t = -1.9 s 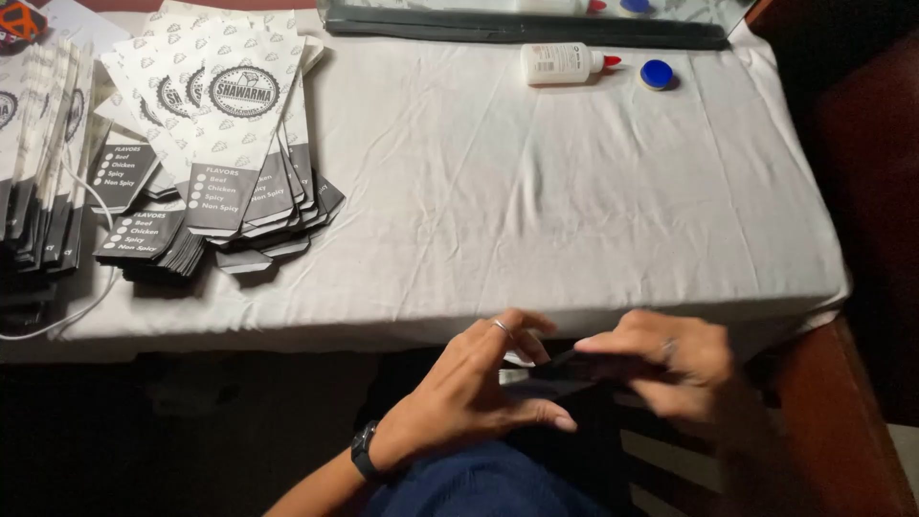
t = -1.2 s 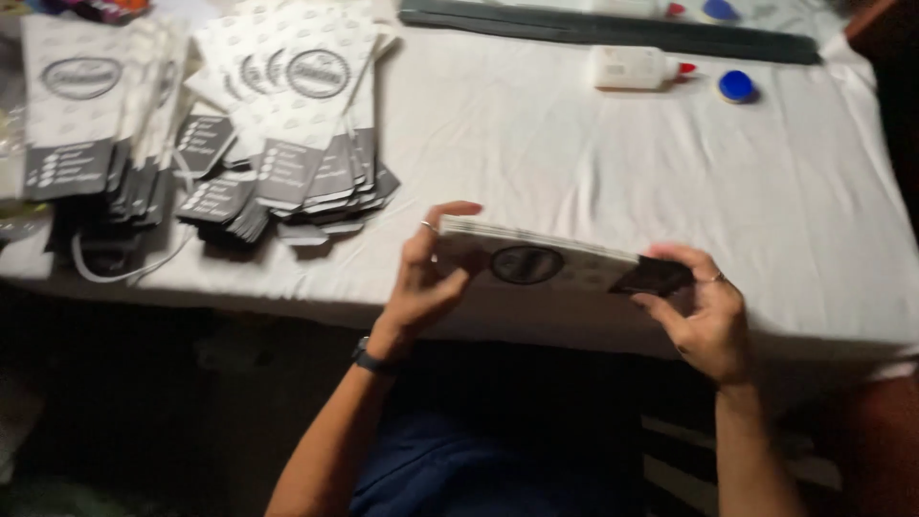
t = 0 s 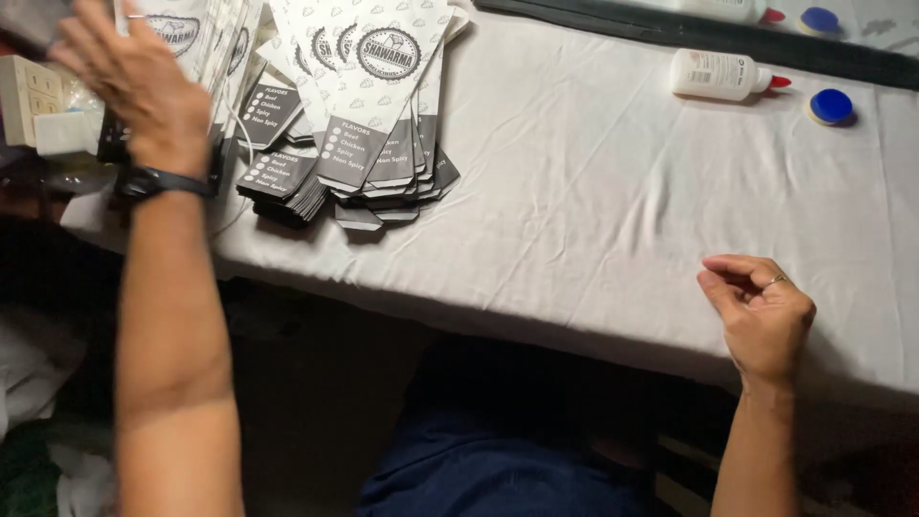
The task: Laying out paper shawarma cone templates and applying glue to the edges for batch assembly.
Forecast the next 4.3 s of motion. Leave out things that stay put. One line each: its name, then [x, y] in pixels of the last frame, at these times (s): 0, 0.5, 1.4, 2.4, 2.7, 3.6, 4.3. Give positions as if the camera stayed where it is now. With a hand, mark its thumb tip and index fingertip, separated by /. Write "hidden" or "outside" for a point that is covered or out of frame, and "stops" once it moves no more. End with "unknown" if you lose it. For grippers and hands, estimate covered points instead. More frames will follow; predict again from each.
shawarma paper cone template: hidden [488, 124] [736, 227] [773, 225] [769, 224] [779, 229] [905, 258]
shawarma paper cone template: hidden hidden [642, 189] [622, 193] [622, 193] [629, 194] [721, 214]
left hand: [157, 85]/outside [485, 150]/[460, 97] [642, 278]/[665, 255] [732, 346]/[735, 338] [733, 338]/[727, 336] [610, 325]/[662, 281] [697, 341]/[720, 309]
right hand: [705, 272]/[710, 265] [703, 270]/[706, 263] [751, 335]/[746, 315] [757, 349]/[762, 346] [761, 342]/[766, 347] [851, 352]/[846, 331] [906, 373]/[884, 345]

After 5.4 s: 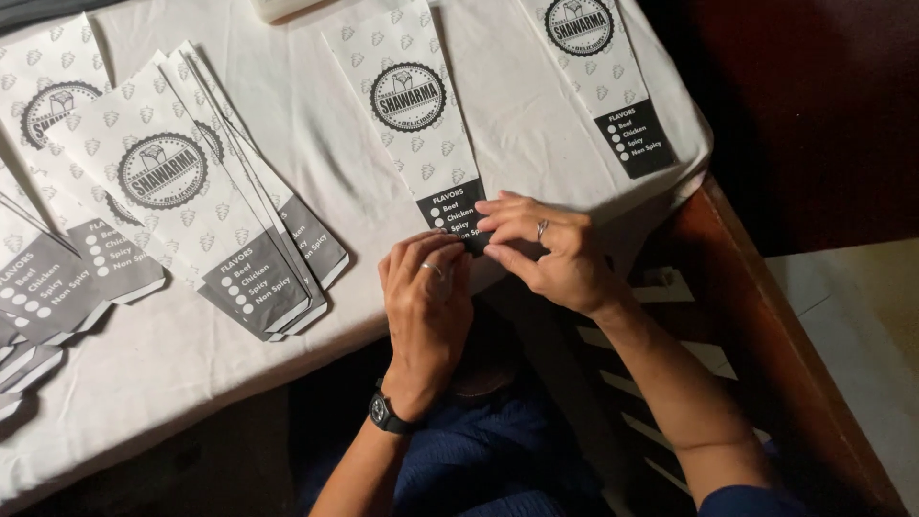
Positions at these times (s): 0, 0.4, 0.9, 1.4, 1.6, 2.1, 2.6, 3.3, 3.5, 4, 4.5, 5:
shawarma paper cone template: [596, 57] [596, 57] [609, 45] [625, 48] stops
shawarma paper cone template: [419, 129] [422, 129] [535, 72] [556, 65] [561, 68] stops
shawarma paper cone template: hidden hidden hidden hidden hidden hidden [360, 147] [371, 146] [370, 145] [382, 137] [509, 90] [503, 95]
shawarma paper cone template: [189, 204] [189, 204] [189, 204] [189, 204] [189, 204] [155, 224] [113, 242] stops
left hand: [465, 252]/[465, 252] [461, 261]/[471, 218] [592, 192]/[601, 150] [618, 182]/[619, 145] [587, 193]/[590, 154] [304, 291]/[263, 257] [301, 294]/[294, 276] [426, 278]/[422, 273] [425, 267]/[421, 268] [425, 270]/[427, 230] [542, 222]/[545, 183] [539, 226]/[545, 183]
right hand: [477, 246]/[485, 243] [533, 217]/[520, 210] [657, 146]/[652, 124] [664, 155]/[661, 132] [685, 157]/[682, 130] [331, 313]/[303, 267] [424, 299]/[417, 253] [433, 271]/[438, 263] [436, 261]/[445, 259] [536, 209]/[512, 203] [603, 172]/[597, 154] [612, 173]/[602, 154]

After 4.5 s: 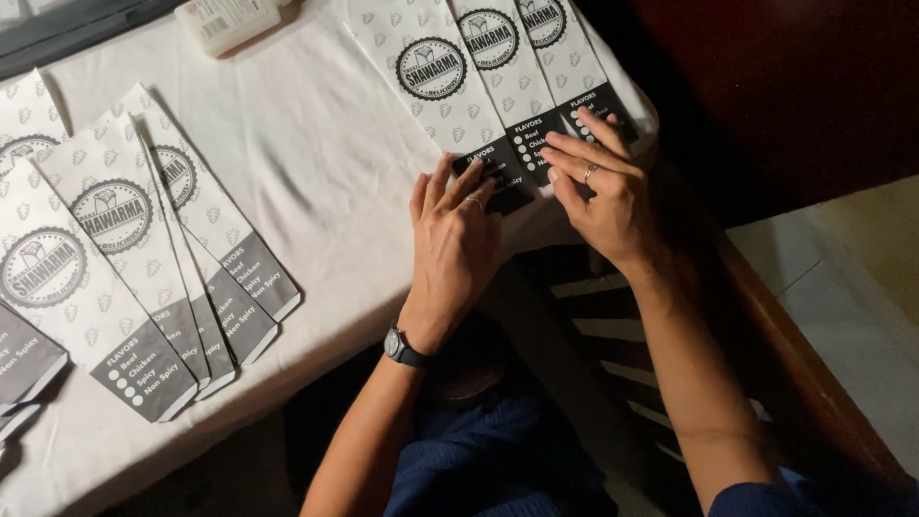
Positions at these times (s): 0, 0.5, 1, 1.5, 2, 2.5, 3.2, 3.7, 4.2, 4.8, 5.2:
shawarma paper cone template: hidden hidden [240, 189] [307, 183] [300, 179] [301, 176] [373, 139] stops
shawarma paper cone template: hidden hidden hidden hidden hidden hidden hidden hidden [223, 248] [244, 208] [249, 202]
shawarma paper cone template: [136, 247] [136, 247] [136, 247] [136, 247] [136, 247] [136, 247] [136, 247] [136, 247] [165, 243] [84, 248] [84, 248]
left hand: [497, 222]/[495, 184] [493, 226]/[492, 184] [365, 325]/[339, 246] [382, 318]/[368, 293] [374, 305]/[373, 293] [369, 287]/[364, 281] [431, 263]/[427, 224] [327, 284]/[319, 253] [275, 339]/[264, 295] [328, 326]/[314, 305] [340, 326]/[335, 318]
right hand: [549, 166]/[539, 149] [556, 165]/[543, 148] [486, 206]/[471, 190] [377, 301]/[363, 288] [382, 297]/[380, 287] [380, 281]/[390, 277] [489, 207]/[485, 187] [477, 214]/[474, 196] [310, 335]/[286, 322] [342, 323]/[323, 297] [340, 321]/[336, 309]

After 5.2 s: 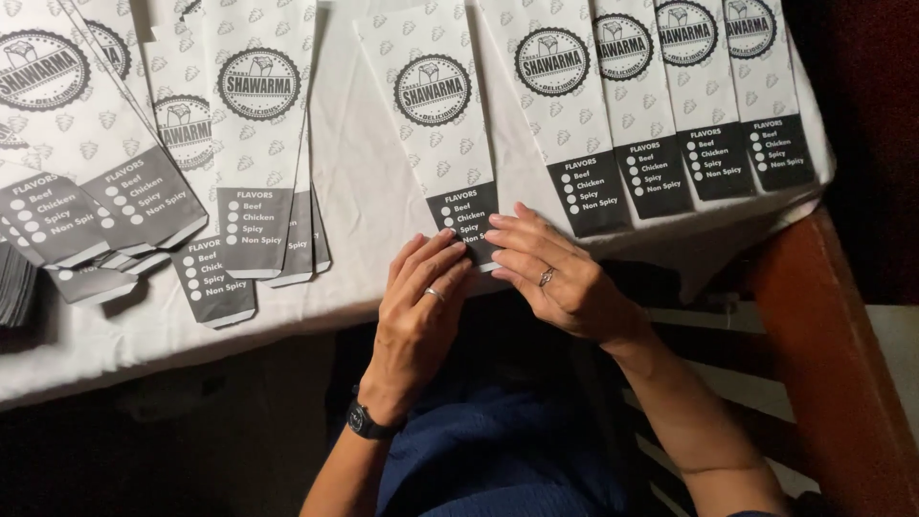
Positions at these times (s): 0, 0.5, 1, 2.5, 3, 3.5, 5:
shawarma paper cone template: [442, 125] [443, 124] [472, 118] [500, 113] stops
shawarma paper cone template: [258, 122] [258, 122] [258, 122] [414, 119] [431, 120] [434, 125] [439, 125]
shawarma paper cone template: hidden hidden hidden [268, 131] [268, 131] [268, 131] [359, 142]
left hand: [474, 273]/[474, 264] [464, 259]/[466, 255] [495, 255]/[510, 222] [452, 236]/[450, 196] [474, 248]/[465, 228] [467, 267]/[466, 265] [388, 268]/[404, 219]
right hand: [483, 269]/[485, 256] [491, 251]/[501, 252] [599, 212]/[595, 194] [512, 232]/[509, 213] [519, 237]/[517, 216] [479, 260]/[484, 258] [500, 247]/[473, 242]

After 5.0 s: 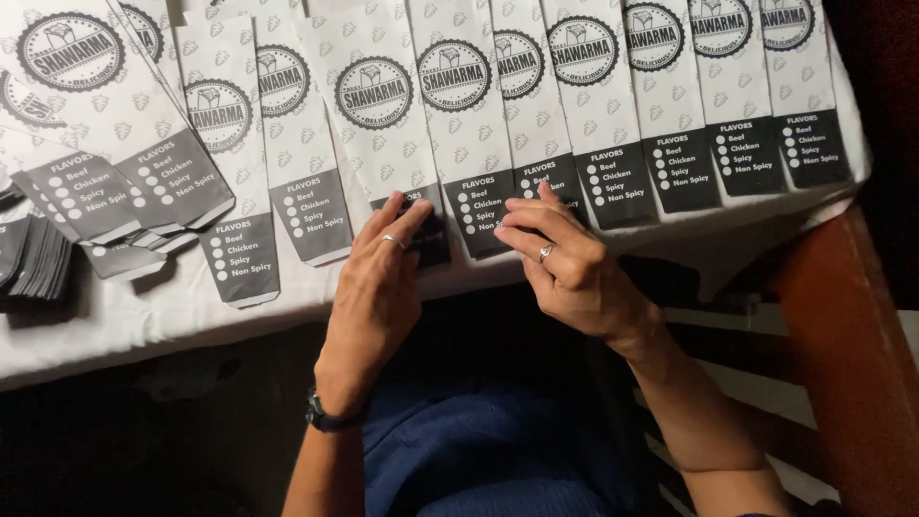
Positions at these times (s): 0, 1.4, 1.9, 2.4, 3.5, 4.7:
shawarma paper cone template: [294, 118] [294, 118] [310, 145] stops
shawarma paper cone template: [230, 152] [230, 152] [230, 152] [230, 152] [223, 157] [247, 162]
left hand: [410, 256]/[427, 207] [400, 261]/[412, 256] [400, 285]/[369, 243] [356, 295]/[348, 281] [256, 275]/[262, 256] [277, 308]/[279, 294]
right hand: [523, 238]/[496, 233] [445, 254]/[445, 252] [448, 259]/[423, 247] [400, 275]/[392, 258] [374, 267]/[361, 267] [291, 302]/[303, 295]

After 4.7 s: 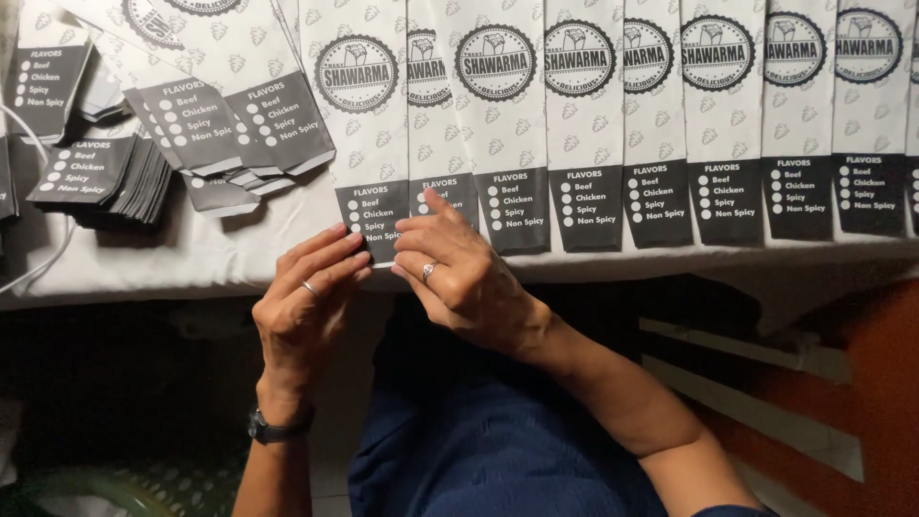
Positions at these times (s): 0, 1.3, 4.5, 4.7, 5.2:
shawarma paper cone template: hidden hidden [243, 73] [318, 108] [322, 113]
shawarma paper cone template: hidden hidden hidden [194, 33] [213, 47]
left hand: [368, 269]/[372, 255] [292, 165]/[275, 124] outside [268, 18]/outside [246, 143]/[181, 123]
right hand: [384, 265]/[395, 260] [394, 266]/[383, 234] [384, 266]/[381, 226] stops

